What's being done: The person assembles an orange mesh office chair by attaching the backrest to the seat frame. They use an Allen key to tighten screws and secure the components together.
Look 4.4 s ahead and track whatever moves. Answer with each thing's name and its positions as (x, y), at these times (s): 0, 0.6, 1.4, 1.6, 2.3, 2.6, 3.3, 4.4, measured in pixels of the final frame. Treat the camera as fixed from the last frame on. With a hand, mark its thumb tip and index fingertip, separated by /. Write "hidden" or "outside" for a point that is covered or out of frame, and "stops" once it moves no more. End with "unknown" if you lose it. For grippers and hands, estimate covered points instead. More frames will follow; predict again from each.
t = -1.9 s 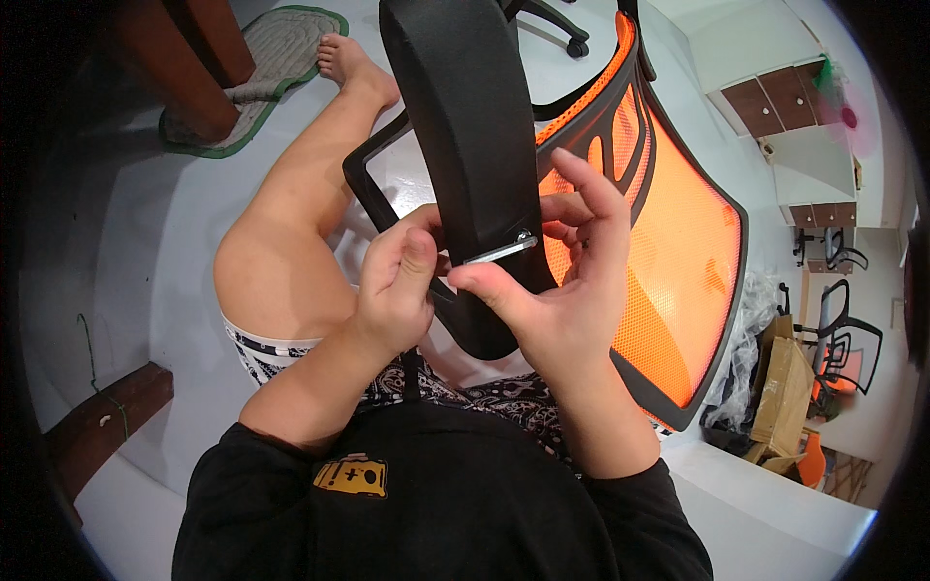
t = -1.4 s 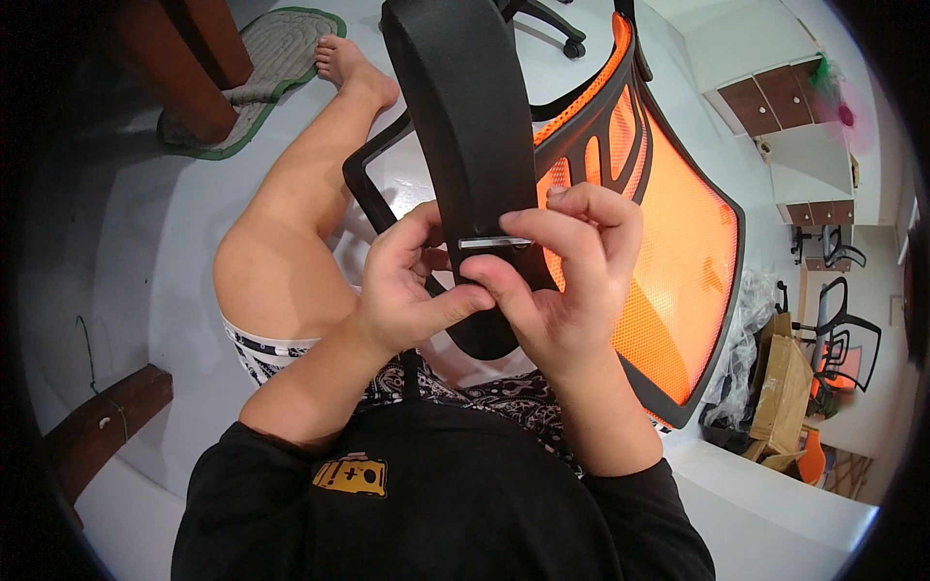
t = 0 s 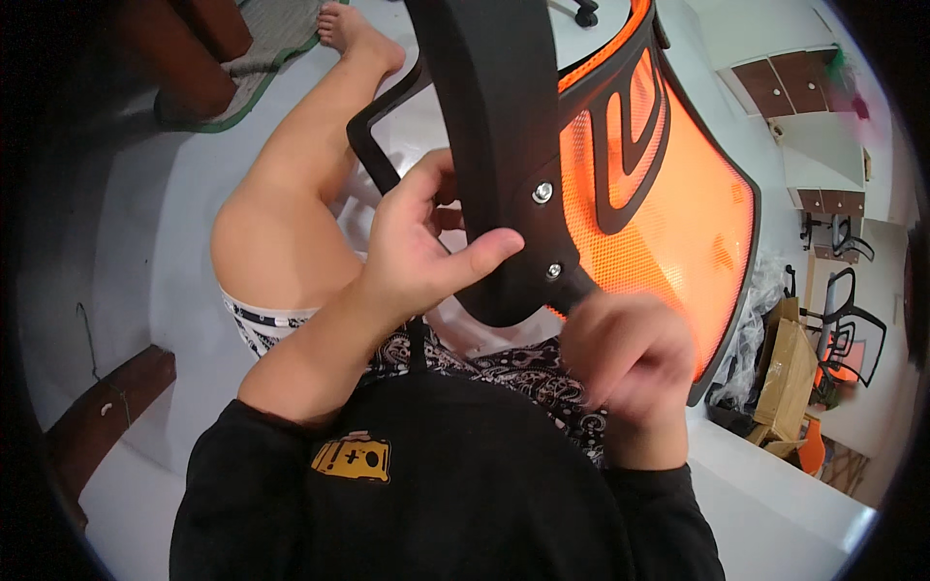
orange mesh chair backrest with black armrests: (613, 186) (633, 193) (714, 247) (719, 248) (708, 211) (690, 181) (733, 193) (697, 204)
silver Allen key: hidden hidden hidden hidden hidden (512, 372) (622, 224) (609, 258)
left hand: (521, 239)/(493, 157) (554, 515)/(619, 489) (525, 177)/(519, 120) (526, 138)/(532, 100) (479, 121)/(493, 72) (449, 133)/(463, 83) (541, 153)/(528, 91) (554, 266)/(566, 200)
right hand: (582, 374)/(583, 368) (467, 329)/(468, 320) (452, 313)/(458, 313) (445, 311)/(451, 310) (477, 324)/(464, 322) (518, 377)/(501, 373) (615, 244)/(636, 206) (595, 270)/(634, 256)

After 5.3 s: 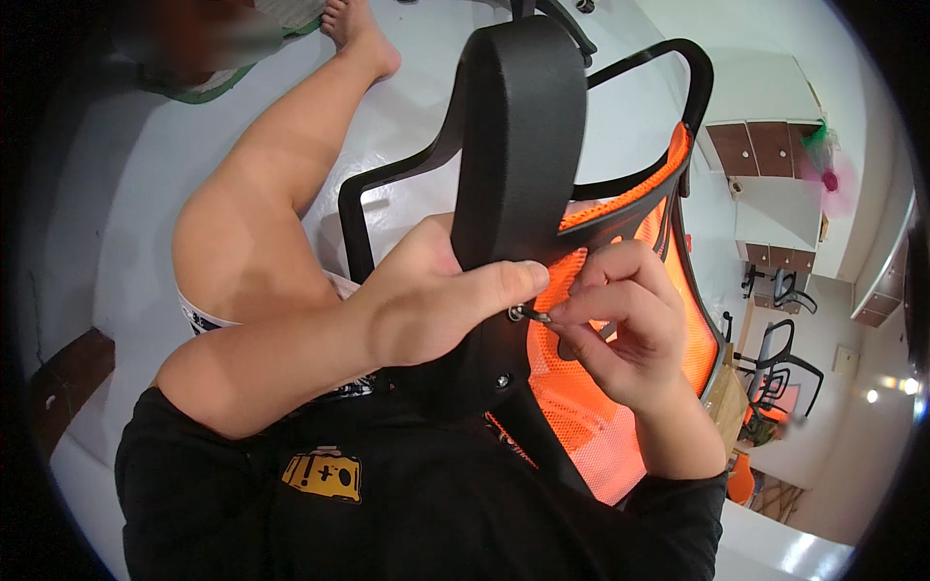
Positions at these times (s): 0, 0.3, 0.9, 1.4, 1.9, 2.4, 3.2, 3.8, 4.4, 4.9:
orange mesh chair backrest with black armrests: (618, 247) (597, 239) (597, 240) (597, 265) (600, 257) (591, 268) (618, 270) (628, 264) (617, 288) (608, 269)
silver Allen key: (539, 317) (536, 320) (547, 325) (534, 348) (498, 367) (567, 315) (524, 350) (570, 305) (559, 306) (567, 319)
left hand: (531, 276)/(554, 227) (536, 279)/(564, 229) (550, 284)/(572, 249) (549, 276)/(568, 231) (549, 286)/(558, 247) (548, 276)/(563, 231) (517, 216)/(568, 129) (533, 269)/(585, 180) (530, 282)/(586, 199) (542, 291)/(595, 244)
right hand: (554, 326)/(562, 317) (557, 331)/(556, 318) (567, 333)/(566, 325) (526, 373)/(544, 336) (505, 376)/(511, 344) (567, 347)/(579, 320) (544, 364)/(540, 350) (564, 332)/(576, 314) (565, 329)/(556, 323) (571, 343)/(565, 332)

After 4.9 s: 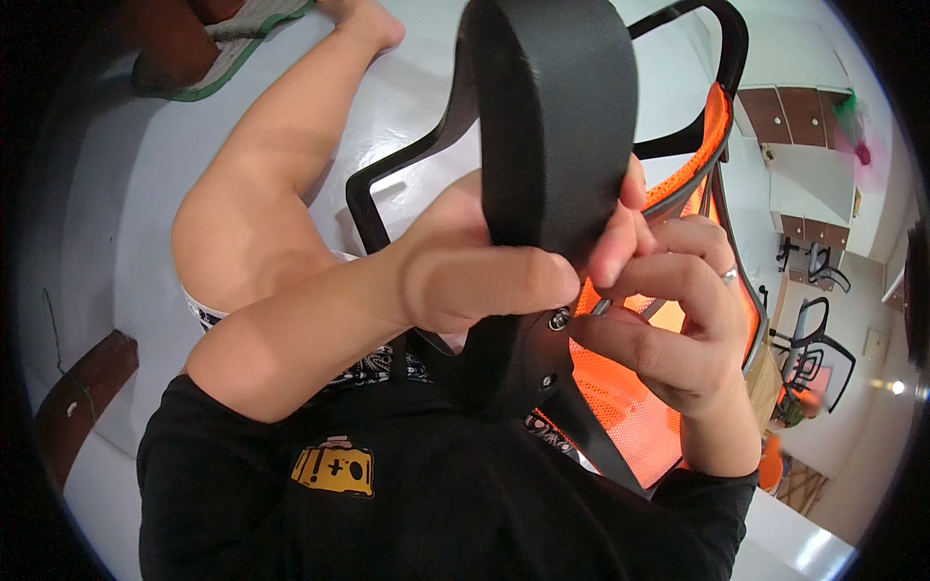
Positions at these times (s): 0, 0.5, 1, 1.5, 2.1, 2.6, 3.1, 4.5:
orange mesh chair backrest with black armrests: (647, 254) (646, 270) (643, 265) (639, 273) (636, 283) (644, 286) (658, 289) (645, 281)
silver Allen key: (597, 309) (606, 324) hidden hidden (590, 360) (555, 399) (550, 378) (619, 340)
left hand: (563, 282)/(630, 222) (581, 310)/(651, 229) (590, 319)/(655, 243) (593, 325)/(665, 245) (602, 321)/(663, 246) (602, 324)/(656, 242) (592, 324)/(659, 237) (598, 337)/(664, 240)
right hand: (601, 337)/(594, 325) (610, 348)/(603, 344) (615, 348)/(598, 366) (603, 347)/(603, 361) (564, 421)/(569, 382) (549, 416)/(560, 376) (550, 388)/(565, 365) (618, 369)/(614, 358)

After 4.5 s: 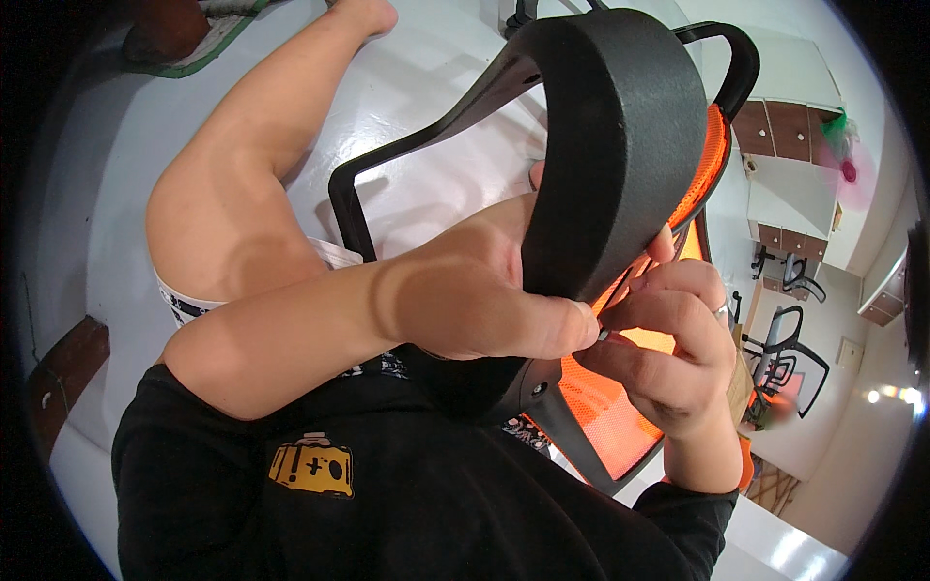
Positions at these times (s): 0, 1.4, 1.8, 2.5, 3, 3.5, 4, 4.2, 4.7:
orange mesh chair backrest with black armrests: (636, 276) (629, 287) (635, 283) (639, 274) (633, 271) (633, 278) (633, 290) (642, 294) (636, 276)
silver Allen key: (603, 336) (579, 361) hidden hidden (579, 342) (561, 356) (575, 371) (596, 360) (591, 345)
left hand: (587, 331)/(656, 235) (591, 322)/(658, 231) (580, 322)/(651, 234) (578, 319)/(649, 234) (575, 309)/(646, 227) (578, 314)/(649, 233) (580, 329)/(647, 246) (588, 324)/(652, 247) (579, 316)/(647, 240)
right hand: (601, 366)/(598, 354) (552, 407)/(556, 384) (543, 377)/(572, 354) (592, 350)/(585, 343) (594, 354)/(599, 343) (529, 395)/(535, 370) (544, 431)/(557, 402) (576, 393)/(612, 351) (608, 338)/(604, 325)

